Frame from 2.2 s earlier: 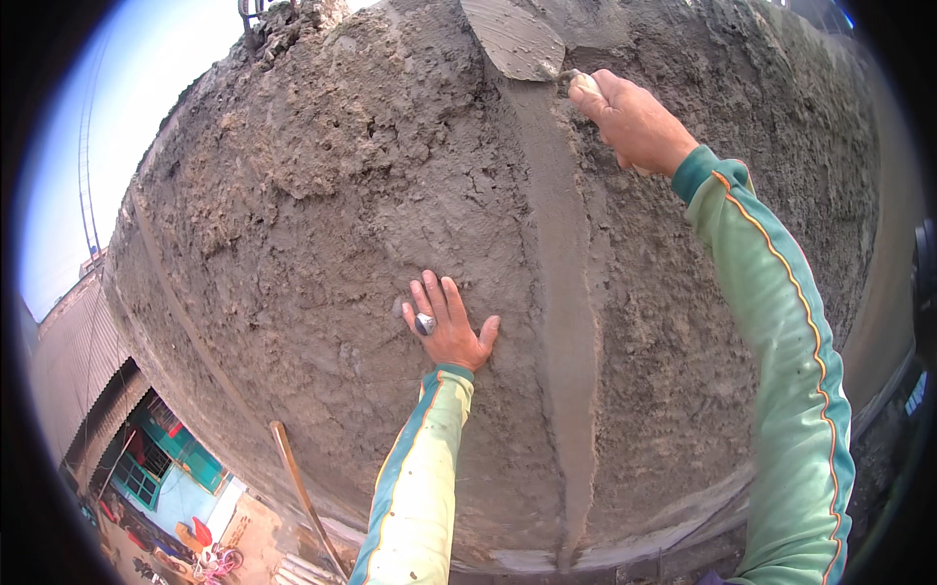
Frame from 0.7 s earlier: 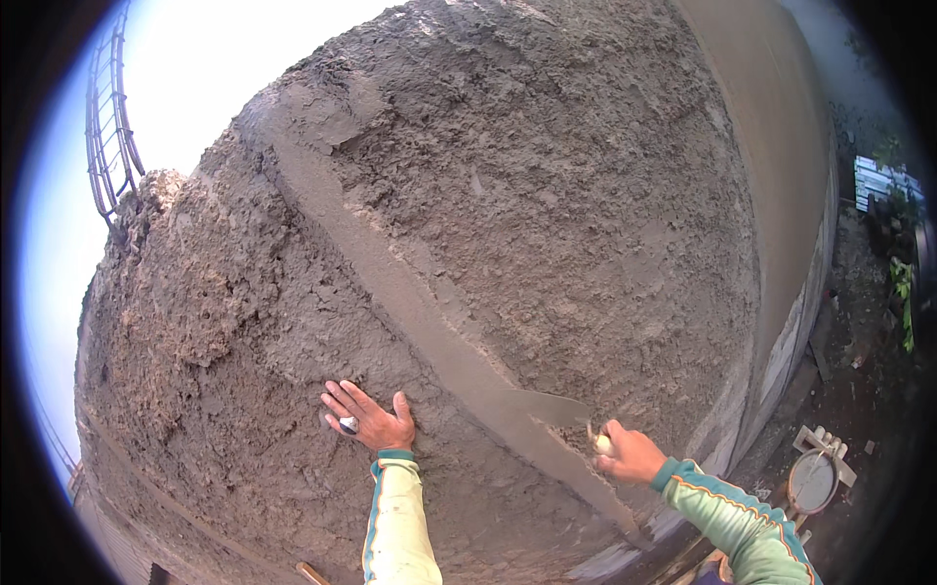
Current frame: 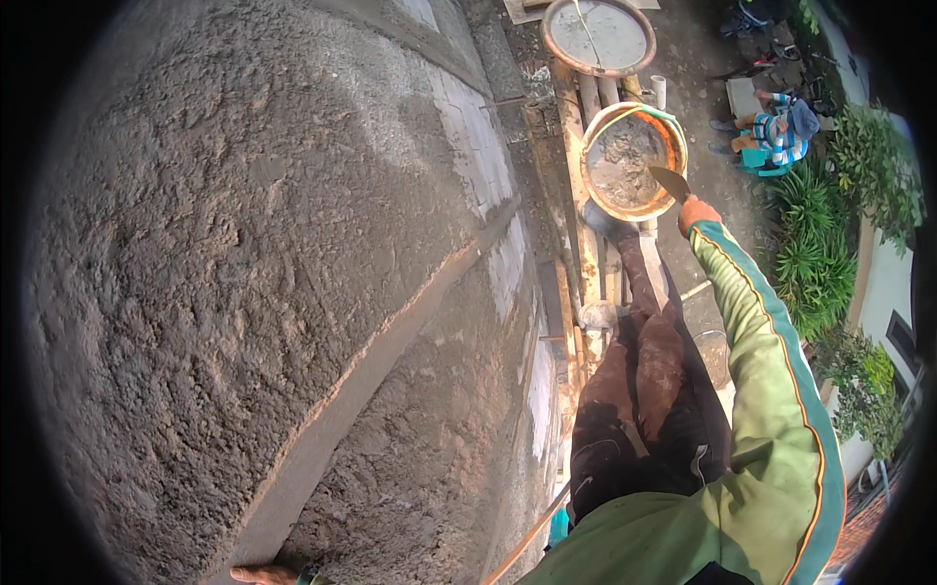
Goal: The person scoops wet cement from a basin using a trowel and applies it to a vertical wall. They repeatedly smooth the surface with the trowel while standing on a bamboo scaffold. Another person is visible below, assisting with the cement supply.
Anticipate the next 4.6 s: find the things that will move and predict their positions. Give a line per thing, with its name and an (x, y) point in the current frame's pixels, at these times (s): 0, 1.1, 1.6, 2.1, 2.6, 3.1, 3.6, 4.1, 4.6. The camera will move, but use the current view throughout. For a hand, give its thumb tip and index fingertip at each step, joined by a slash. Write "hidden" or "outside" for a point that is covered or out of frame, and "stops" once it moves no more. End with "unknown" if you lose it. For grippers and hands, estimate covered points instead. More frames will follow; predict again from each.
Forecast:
steel trowel with wooden handle: (674, 186) (626, 165) (642, 185) (282, 54) hidden hidden hidden hidden hidden
left hand: (231, 568)/outside (209, 543)/outside (231, 565)/outside (247, 541)/outside unknown
right hand: (685, 214)/(693, 211) (625, 179)/(626, 187) (644, 223)/(644, 215) (409, 139)/(311, 130) unknown

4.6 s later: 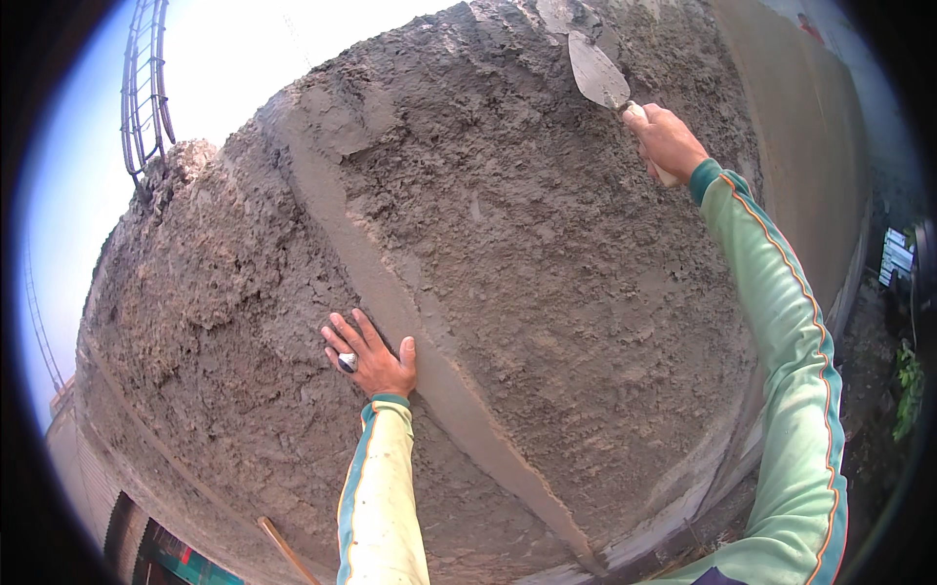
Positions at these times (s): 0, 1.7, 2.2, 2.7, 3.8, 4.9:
steel trowel with wooden handle: (609, 85) outside outside outside (888, 314) outside
right hand: (626, 107)/(632, 124) outside outside outside (855, 311)/(865, 301) outside

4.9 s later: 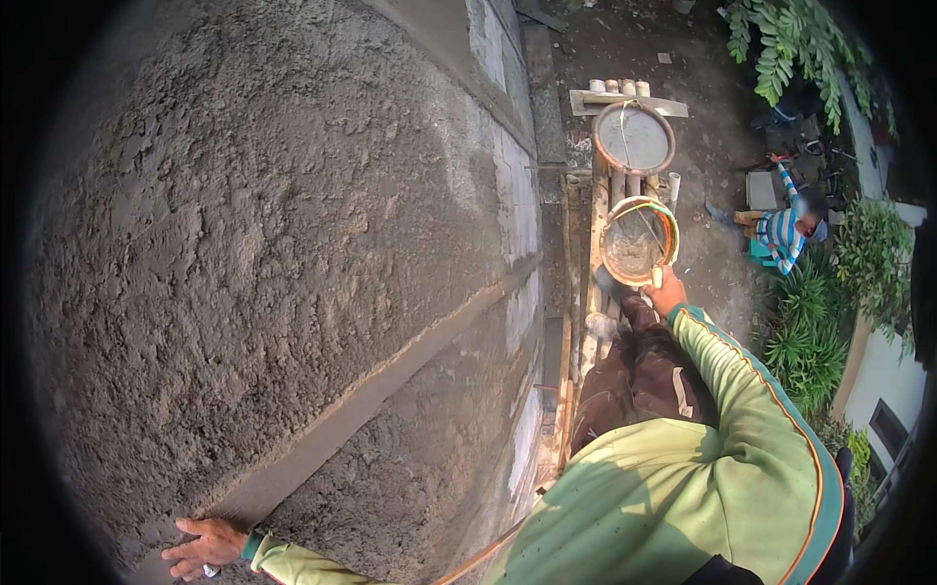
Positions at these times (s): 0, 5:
right hand: (644, 288)/(658, 274) (634, 258)/(641, 257)

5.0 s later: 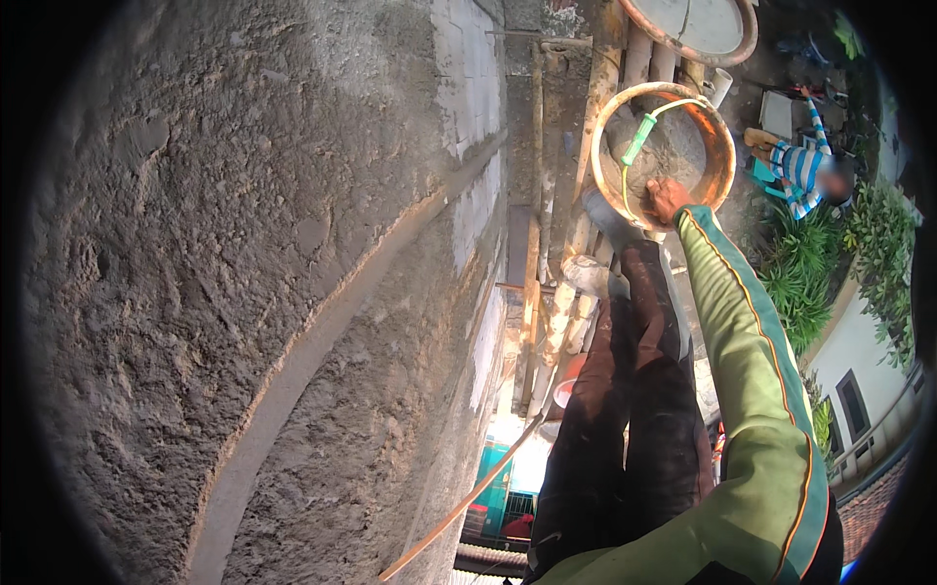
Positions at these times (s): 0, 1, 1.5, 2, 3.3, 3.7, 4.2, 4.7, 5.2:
steel trowel with wooden handle: (653, 183) (658, 179) (652, 188) (710, 244) hidden hidden hidden hidden (61, 282)
right hand: (648, 189)/(657, 188) (656, 186)/(671, 187) (656, 221)/(659, 210) (715, 319)/(717, 304) unknown

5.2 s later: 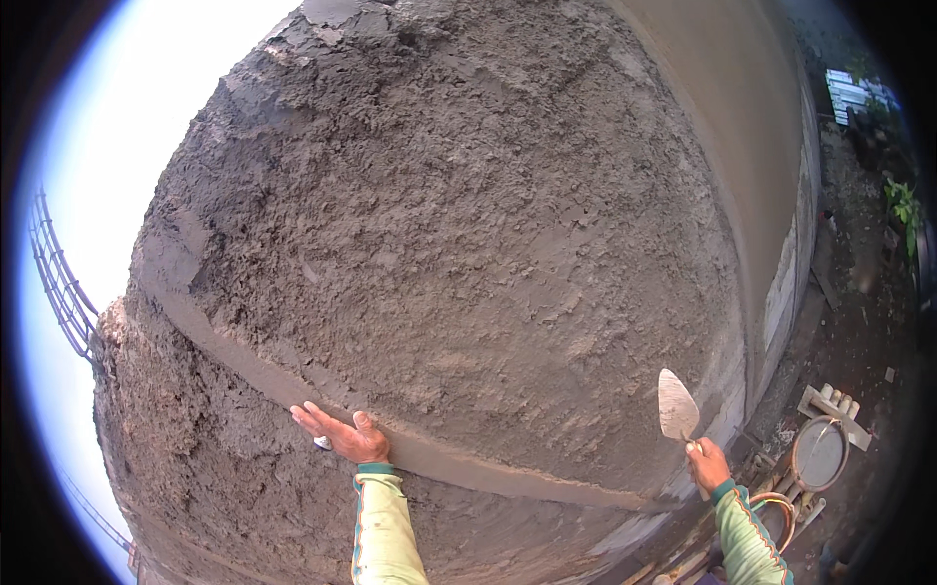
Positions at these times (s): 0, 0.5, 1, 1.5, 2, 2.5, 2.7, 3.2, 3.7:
steel trowel with wooden handle: (679, 412) (773, 543) (753, 549) (750, 539) (753, 541) (740, 546) (742, 549) (762, 530) (832, 361)
right hand: (688, 453)/(690, 456) (773, 556)/(775, 558) (752, 556)/(756, 558) (740, 554)/(746, 555) (760, 552)/(765, 552) (739, 555)/(742, 559) (738, 565)/(743, 562) (741, 567)/(746, 562) (814, 404)/(808, 378)

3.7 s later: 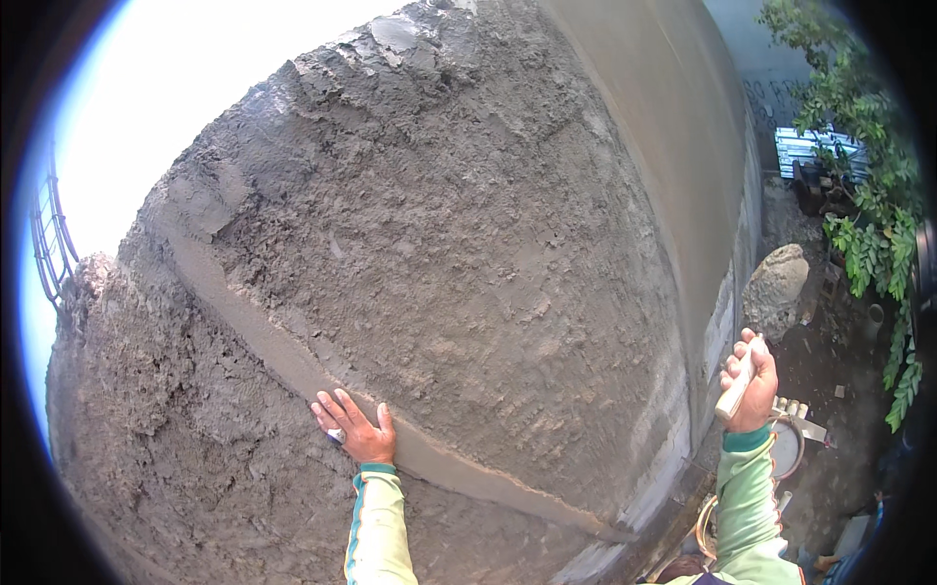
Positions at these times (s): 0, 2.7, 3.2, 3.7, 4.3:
steel trowel with wooden handle: (767, 314) (723, 541) (717, 544) (730, 540) (778, 328)
right hand: (760, 346)/(752, 332) (728, 548)/(735, 549) (720, 552)/(723, 558) (725, 561)/(729, 559) (772, 353)/(761, 345)

